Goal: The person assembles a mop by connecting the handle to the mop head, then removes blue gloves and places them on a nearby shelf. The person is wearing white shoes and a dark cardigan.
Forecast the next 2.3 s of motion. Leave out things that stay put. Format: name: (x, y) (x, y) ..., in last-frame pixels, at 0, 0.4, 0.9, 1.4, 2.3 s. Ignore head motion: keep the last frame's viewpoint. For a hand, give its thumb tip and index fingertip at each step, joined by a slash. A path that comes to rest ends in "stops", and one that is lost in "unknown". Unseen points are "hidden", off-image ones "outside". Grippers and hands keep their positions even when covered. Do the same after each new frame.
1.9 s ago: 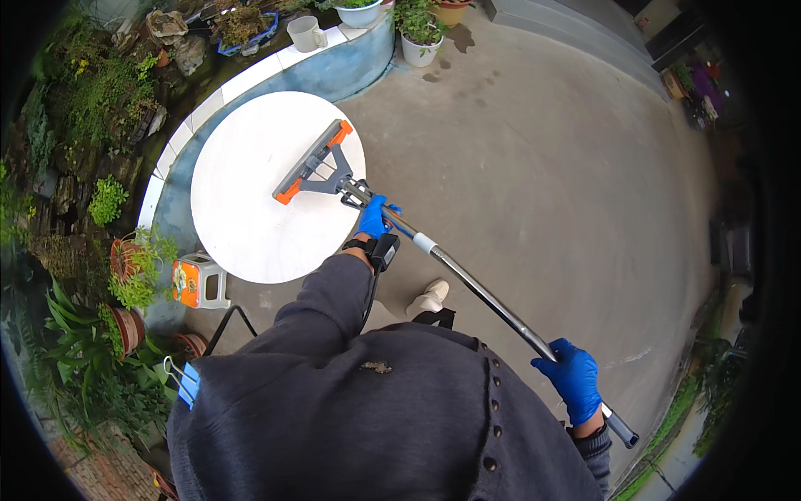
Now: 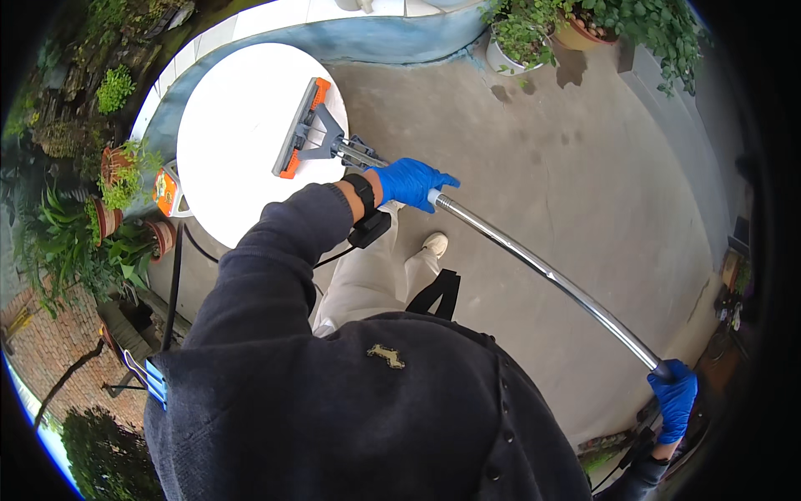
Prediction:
left hand: (438, 213)/(449, 190) (431, 219)/(423, 207) (423, 220)/(412, 209) (432, 201)/(424, 197) (430, 210)/(422, 202)
right hand: (654, 379)/(663, 368) (694, 405)/(703, 386) (698, 401)/(682, 406) (685, 392)/(679, 393) (684, 382)/(688, 384)

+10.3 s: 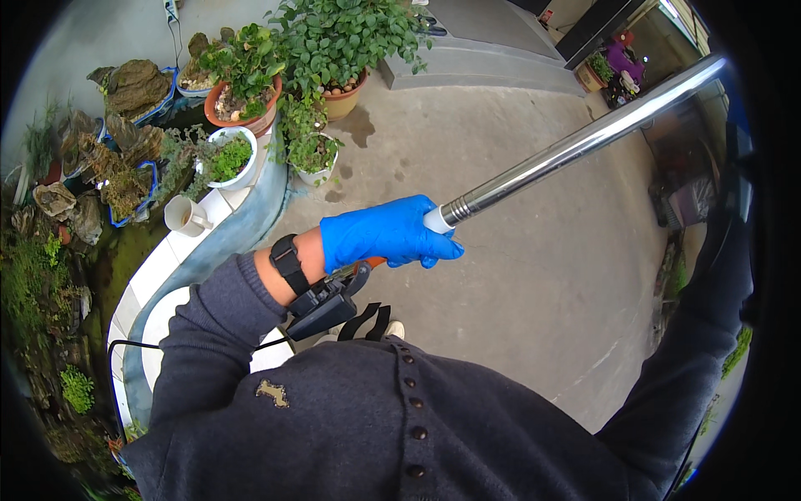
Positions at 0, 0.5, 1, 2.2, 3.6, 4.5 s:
sponge mop with metal handle: (451, 214) (449, 177) (448, 186) (605, 240) (634, 91) (535, 19)
left hand: (462, 253)/(435, 247) (467, 214)/(443, 214) (440, 191)/(438, 175) (608, 238)/(604, 224) (615, 111)/(615, 112) (532, 12)/(534, 25)

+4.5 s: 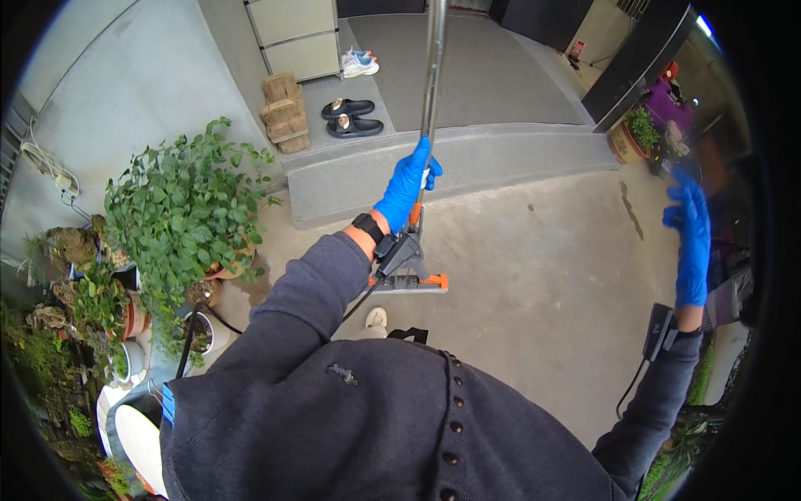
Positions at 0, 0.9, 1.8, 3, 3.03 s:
sponge mop with metal handle: (424, 169) (334, 73) (317, 62) (318, 70) (318, 70)
left hand: (424, 139)/(437, 173) (326, 65)/(338, 71) (318, 67)/(328, 77) (381, 79)/(381, 88) (384, 77)/(384, 86)
right hand: (687, 191)/(679, 173) (555, 186)/(550, 190) (535, 172)/(530, 178) (517, 64)/(515, 71) (515, 60)/(514, 67)

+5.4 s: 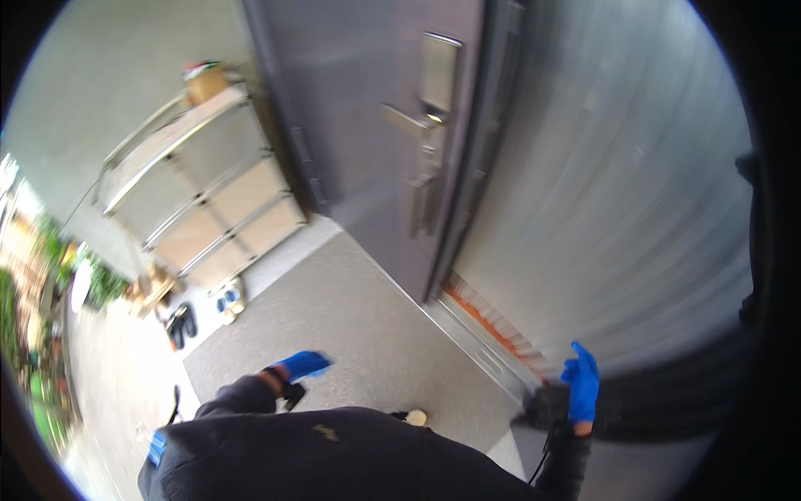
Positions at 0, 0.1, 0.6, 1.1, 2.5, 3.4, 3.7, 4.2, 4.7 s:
left hand: (329, 362)/(334, 363) (378, 327)/(394, 325) (286, 219)/(352, 200) (258, 193)/(316, 182) (178, 236)/(204, 220) (156, 242)/(190, 220) (158, 236)/(191, 212) (156, 241)/(187, 210) (180, 236)/(203, 213)
right hand: (582, 354)/(577, 346) (553, 338)/(544, 332) (388, 243)/(377, 252) (338, 198)/(336, 204) (227, 233)/(229, 231) (198, 222)/(198, 218) (205, 206)/(208, 203) (193, 198)/(196, 198) (186, 205)/(189, 211)

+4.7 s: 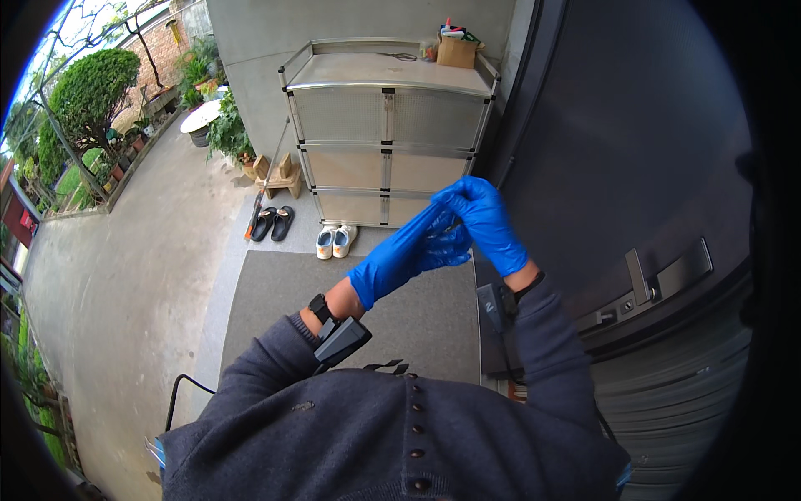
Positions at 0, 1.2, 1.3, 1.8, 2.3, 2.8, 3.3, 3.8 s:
blue rubber glove: (407, 250) (409, 248) (406, 245) (433, 238) (504, 214) (394, 212) (449, 270) (394, 257)
left hand: (426, 220)/(451, 209) (424, 230)/(444, 226) (418, 222)/(445, 218) (444, 228)/(463, 215) (415, 231)/(423, 246) (377, 188)/(394, 175) (460, 214)/(463, 210) (440, 199)/(441, 198)
right hand: (444, 190)/(441, 196) (469, 187)/(465, 197) (463, 189)/(451, 200) (480, 176)/(475, 195) (519, 162)/(502, 184) (558, 191)/(520, 178) (527, 193)/(481, 174) (506, 198)/(465, 179)

